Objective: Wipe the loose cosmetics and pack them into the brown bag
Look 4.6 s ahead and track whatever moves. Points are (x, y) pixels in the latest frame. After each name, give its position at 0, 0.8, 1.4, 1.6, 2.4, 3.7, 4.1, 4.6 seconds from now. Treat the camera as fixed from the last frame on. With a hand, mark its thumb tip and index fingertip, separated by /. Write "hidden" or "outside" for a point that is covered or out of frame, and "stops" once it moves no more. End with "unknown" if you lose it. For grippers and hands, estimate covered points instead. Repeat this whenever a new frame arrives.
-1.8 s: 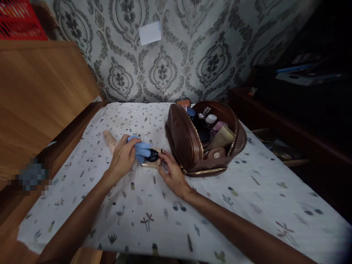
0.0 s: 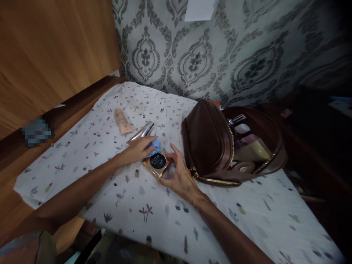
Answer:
blue wiping cloth: (155, 147) (162, 150) (147, 165) (149, 150) (139, 155) hidden (163, 155) (154, 153)
gold compact with glitter lid: (157, 164) (160, 164) (159, 160) (156, 161) (156, 162) (164, 150) (169, 156) (167, 161)
left hand: (156, 146)/(154, 148) (157, 150)/(166, 147) (143, 163)/(152, 164) (148, 149)/(153, 148) (144, 150)/(144, 145) unknown
right hand: (158, 176)/(170, 143) (158, 174)/(176, 141) (158, 174)/(169, 143) (160, 175)/(165, 146) (167, 171)/(166, 149) (168, 164)/(166, 161) (170, 163)/(166, 158) (167, 166)/(167, 166)

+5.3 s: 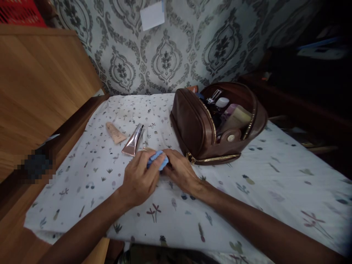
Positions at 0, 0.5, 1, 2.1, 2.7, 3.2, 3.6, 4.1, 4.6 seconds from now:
blue wiping cloth: (158, 160) (146, 152) (160, 158) (153, 153) (152, 153) (132, 146) (139, 149) (141, 166) (145, 159)
gold compact with glitter lid: (164, 166) (161, 157) (168, 160) (161, 160) (155, 157) (150, 155) (156, 148) (153, 152) (160, 151)
left hand: (154, 166)/(167, 154) (145, 157)/(153, 148) (158, 165)/(169, 156) (150, 159)/(163, 148) (161, 171)/(170, 172) (130, 147)/(138, 141) (141, 151)/(143, 143) (140, 144)/(138, 143) (150, 149)/(144, 139)
right hand: (164, 163)/(157, 158) (161, 161)/(161, 145) (164, 165)/(160, 145) (154, 165)/(155, 146) (162, 150)/(160, 153) (158, 158)/(161, 153) (166, 155)/(166, 147) (167, 154)/(165, 140) (157, 165)/(159, 136)

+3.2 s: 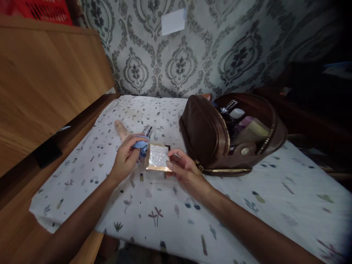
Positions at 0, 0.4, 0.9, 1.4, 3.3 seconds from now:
blue wiping cloth: (141, 147) (147, 151) (147, 168) (153, 161) (204, 97)
gold compact with glitter lid: (158, 158) (165, 152) (161, 155) (168, 155) hidden
left hand: (139, 147)/(148, 143) (150, 152)/(152, 145) (149, 146)/(146, 144) (159, 152)/(153, 141) (214, 119)/(211, 125)
right hand: (167, 162)/(169, 157) (174, 160)/(175, 152) (178, 159)/(174, 144) (166, 169)/(169, 140) unknown

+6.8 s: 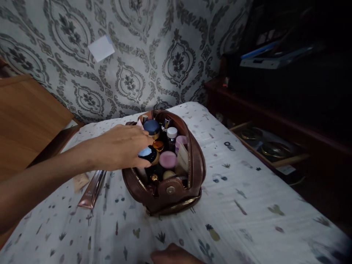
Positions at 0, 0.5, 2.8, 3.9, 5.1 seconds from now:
blue wiping cloth: hidden (138, 157) (135, 156) (138, 146) (162, 134)
gold compact with glitter lid: hidden (187, 158) (156, 151) (159, 154) (159, 154)

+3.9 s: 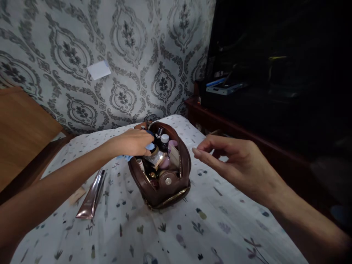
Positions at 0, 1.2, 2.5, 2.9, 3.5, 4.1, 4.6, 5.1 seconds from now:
blue wiping cloth: (140, 150) (158, 140) (149, 168) hidden hidden (137, 170) (134, 175) (135, 175)
left hand: (149, 154)/(148, 148) (156, 143)/(154, 138) (151, 167)/(145, 171) unknown
right hand: (193, 151)/(196, 160) (204, 176)/(208, 186) (200, 182)/(200, 184) (180, 186)/(166, 171) (188, 196)/(175, 178) (185, 184)/(170, 171) (159, 153)/(155, 149) (156, 149)/(147, 146)

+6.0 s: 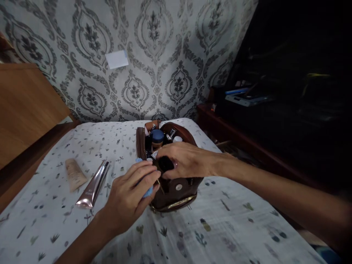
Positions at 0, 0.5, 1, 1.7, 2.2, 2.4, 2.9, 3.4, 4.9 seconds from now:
blue wiping cloth: (145, 180) (149, 179) (148, 177) (148, 177) (146, 174) (146, 174) (146, 174) (147, 174) (147, 170)
left hand: (155, 184)/(162, 175) (163, 187)/(167, 165) (167, 186)/(165, 172) (164, 187)/(166, 171) stops
right hand: (164, 173)/(163, 166) (164, 182)/(152, 158) (163, 184)/(151, 159) (170, 169)/(152, 155) (168, 163)/(155, 153) (164, 165)/(157, 150) (163, 160)/(155, 150) unknown

